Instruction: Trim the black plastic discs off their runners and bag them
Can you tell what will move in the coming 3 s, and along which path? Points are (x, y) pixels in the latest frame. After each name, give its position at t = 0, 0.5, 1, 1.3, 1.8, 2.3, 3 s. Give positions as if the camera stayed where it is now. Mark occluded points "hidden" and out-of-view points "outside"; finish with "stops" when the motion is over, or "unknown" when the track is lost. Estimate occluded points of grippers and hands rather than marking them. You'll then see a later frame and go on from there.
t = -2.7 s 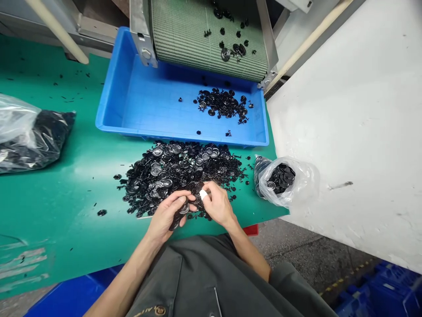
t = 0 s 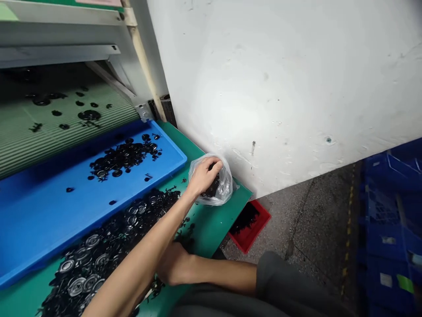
small clear plastic bag of black discs: (212, 180) (212, 180) (212, 180) (209, 178) (235, 168) (225, 170) (218, 173)

